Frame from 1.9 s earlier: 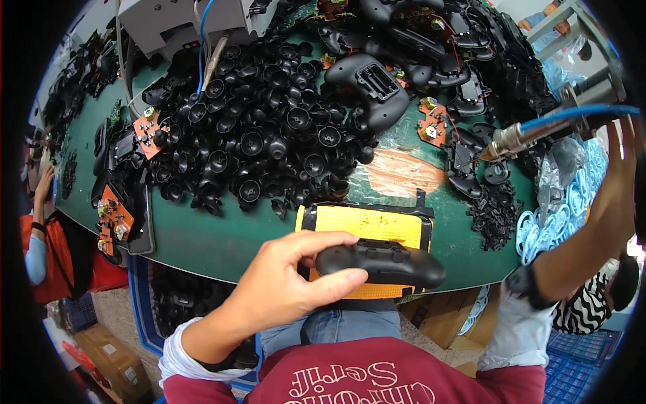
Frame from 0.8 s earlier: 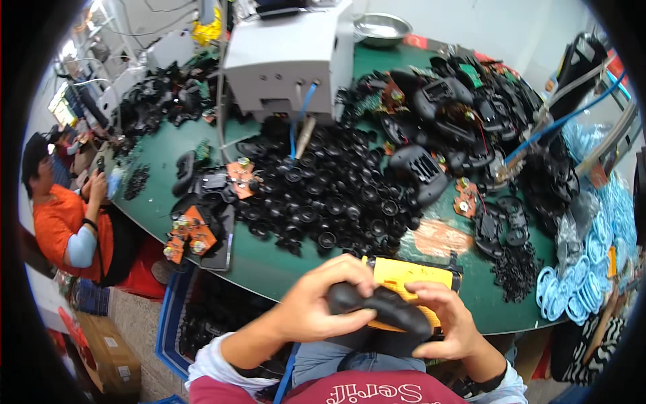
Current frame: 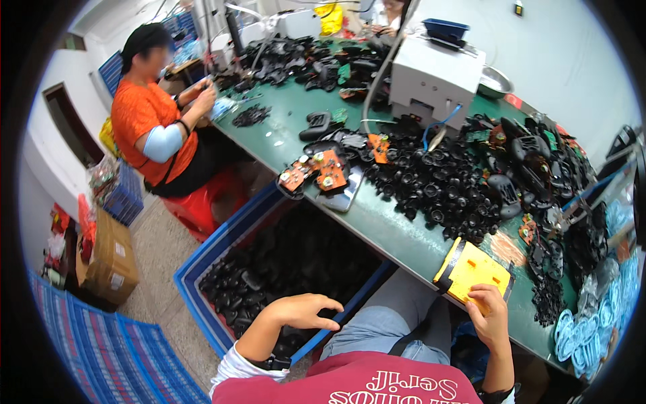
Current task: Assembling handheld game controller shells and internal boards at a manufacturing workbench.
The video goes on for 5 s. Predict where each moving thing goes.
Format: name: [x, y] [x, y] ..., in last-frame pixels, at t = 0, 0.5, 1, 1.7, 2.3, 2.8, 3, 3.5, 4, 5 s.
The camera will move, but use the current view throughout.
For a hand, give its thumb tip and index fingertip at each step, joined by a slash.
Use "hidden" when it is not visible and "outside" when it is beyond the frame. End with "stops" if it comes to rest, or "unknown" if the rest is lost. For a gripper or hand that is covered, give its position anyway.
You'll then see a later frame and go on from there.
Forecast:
blue tray of screws: [445, 28] [445, 28] [445, 28] [445, 28] [445, 28] [442, 39] [443, 40] [477, 22] [494, 224] [473, 307]
black plastic shell tray: [445, 41] [445, 41] [445, 41] [445, 41] [445, 41] [445, 41] [445, 41] [445, 41] [445, 41] [440, 57]
left hand: [338, 327]/[341, 309] [318, 258]/[320, 249] [364, 204]/[366, 200] [474, 179]/[474, 173] [392, 149]/[392, 145] [357, 148]/[357, 148] [355, 150]/[355, 148] [371, 150]/[371, 149] [384, 76]/[385, 74] [429, 61]/[434, 47]
right hand: [469, 305]/[473, 296] [458, 289]/[460, 283] [455, 283]/[451, 281] [450, 287]/[448, 295] [480, 53]/[477, 61] [458, 41]/[462, 48] [460, 41]/[462, 46] [500, 36]/[502, 40] [523, 231]/[533, 233] [494, 320]/[498, 328]

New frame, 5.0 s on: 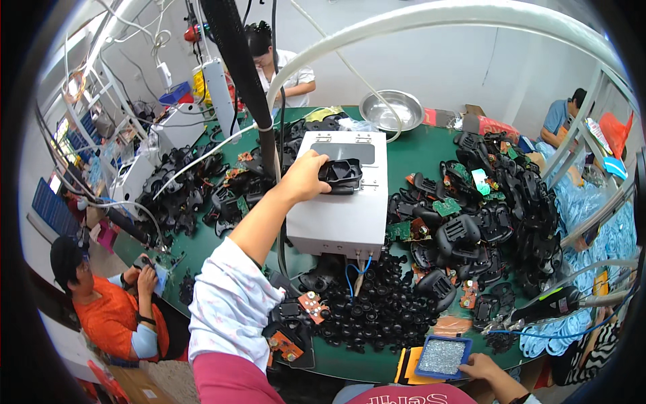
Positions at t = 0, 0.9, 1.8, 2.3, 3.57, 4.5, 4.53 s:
black plastic shell tray: [339, 173] [317, 253] [328, 243] [335, 237] [341, 319] [326, 339] [323, 339]
clear hinged screw feeder lid: [343, 153] [345, 154] [338, 136] [344, 151] stops
left hand: [329, 192]/[329, 158] [306, 278]/[303, 233] [319, 285]/[317, 249] [325, 258]/[320, 214] [319, 318]/[318, 302] [311, 347]/[308, 329] [309, 347]/[307, 329]
right hand: [459, 368]/[467, 367] [369, 169]/[371, 156] [378, 138]/[378, 133] [382, 189]/[381, 172] [379, 294]/[373, 280] [463, 354]/[467, 348] [463, 353]/[467, 346]

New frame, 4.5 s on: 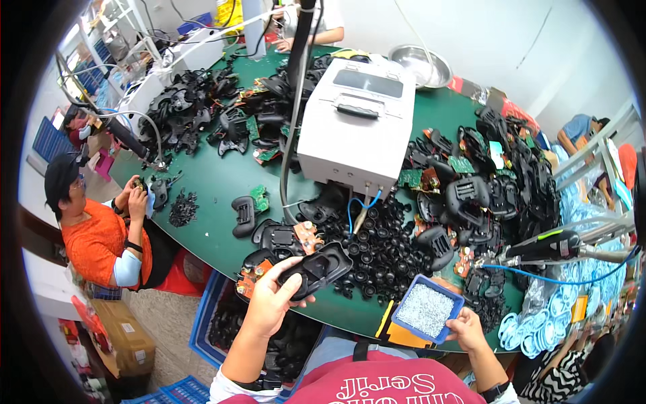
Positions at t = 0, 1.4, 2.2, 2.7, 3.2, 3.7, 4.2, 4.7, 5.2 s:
blue tray of screws: [427, 309] [378, 72] stops
black plastic shell tray: [316, 270] [318, 223] [364, 96] stops
red plastic stool: hidden hidden hidden hidden [319, 382] [329, 379] [331, 361] hidden hidden
left hand: [300, 276]/[299, 257] [306, 229]/[308, 215] [317, 258]/[323, 253] [327, 304]/[332, 301] [312, 361]/[315, 365] [336, 363]/[338, 364] [333, 368]/[331, 373] [321, 359]/[319, 368] [324, 355]/[331, 368]
right hand: [447, 321]/[452, 315] [391, 120]/[386, 126] [396, 91]/[392, 99] [430, 126]/[428, 120] [392, 321]/[395, 326] [416, 322]/[423, 334] [414, 321]/[419, 333] [414, 366]/[412, 368] [409, 335]/[409, 339]

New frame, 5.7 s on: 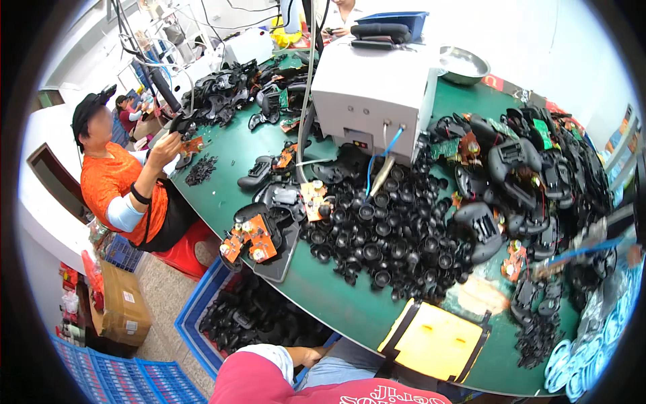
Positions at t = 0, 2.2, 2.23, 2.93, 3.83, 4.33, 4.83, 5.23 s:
black controller back shell: hidden [470, 360] [469, 358] [450, 338] [453, 343] [449, 340] [447, 342] [438, 349]
orange circuit board: hidden [437, 327] [436, 322] [443, 336] [434, 332] [426, 329] stops
left hand: [328, 330]/[339, 344] [430, 336]/[437, 309] [430, 334]/[435, 305] [426, 353]/[443, 297] [426, 348]/[437, 309] [422, 336]/[426, 303] [417, 336]/[421, 303] [414, 314]/[427, 316]
right hand: [432, 353]/[424, 362] [462, 375]/[505, 314] [457, 375]/[505, 318] [467, 339]/[475, 320] [509, 340]/[515, 332] [518, 339]/[523, 336] [471, 355]/[478, 348] [474, 349]/[483, 336]

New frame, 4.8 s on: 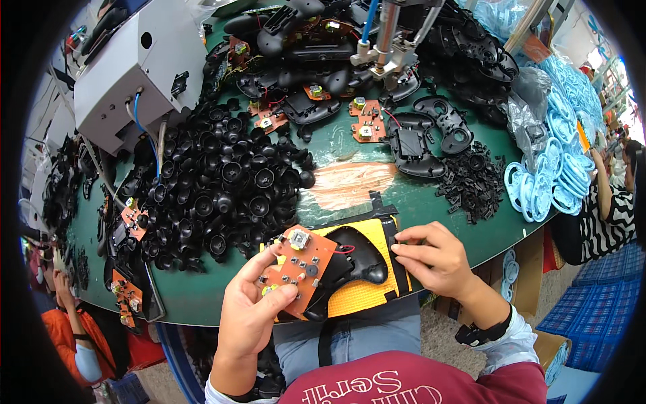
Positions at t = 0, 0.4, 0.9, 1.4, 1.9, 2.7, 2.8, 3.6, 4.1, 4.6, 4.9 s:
black controller back shell: [345, 267] [344, 281] [318, 276] [283, 273] [263, 266] [337, 281] [340, 282] [329, 300] [338, 291] [351, 286] [338, 288]
orange circuit board: [298, 269] [310, 264] [284, 267] [259, 247] [230, 258] [298, 263] [299, 266] [315, 258] [324, 261] [328, 263] [330, 247]
left hand: [291, 287]/[280, 243] [279, 262]/[300, 253] [262, 261]/[290, 255] [241, 255]/[274, 236] [206, 263]/[224, 250] [291, 274]/[281, 237] [301, 280]/[283, 241] [324, 274]/[306, 245] [322, 278]/[315, 238] [337, 284]/[317, 229] [331, 323]/[313, 276]
right hand: [402, 256]/[400, 246] [389, 252]/[383, 234] [310, 240]/[308, 234] [289, 308]/[274, 275] [303, 316]/[277, 286] [393, 247]/[395, 239] [397, 250]/[398, 242] [348, 273]/[352, 261] [345, 283]/[348, 225] [354, 256]/[331, 221] [361, 230]/[347, 206]

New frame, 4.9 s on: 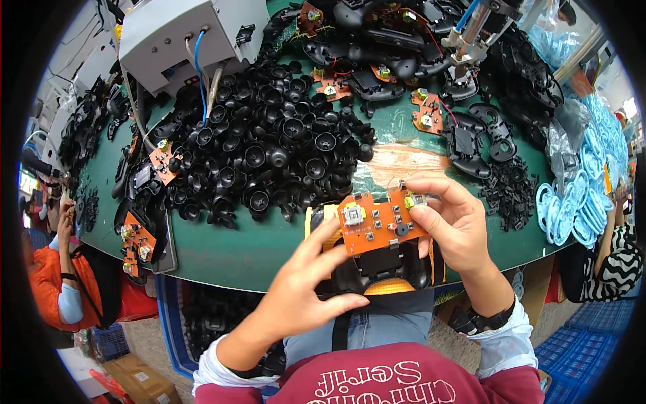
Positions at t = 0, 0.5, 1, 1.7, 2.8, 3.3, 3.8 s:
black controller back shell: [382, 265] [372, 245] [376, 244] [378, 253] stops
orange circuit board: [382, 221] [373, 254] [376, 252] stops
black thumbstick cap: hidden hidden hidden hidden [304, 232] [351, 248] [352, 247]
left hand: [364, 301]/[358, 249] [365, 296]/[339, 272] [358, 300]/[358, 272] [351, 299]/[355, 269] [305, 244]/[308, 216] [350, 261]/[349, 239] [348, 261]/[351, 237]
right hand: [417, 210]/[407, 184] [405, 247]/[398, 227] [400, 249]/[397, 227] [385, 213]/[379, 200] [424, 243]/[423, 228] [419, 248]/[414, 235] [415, 248]/[410, 232]

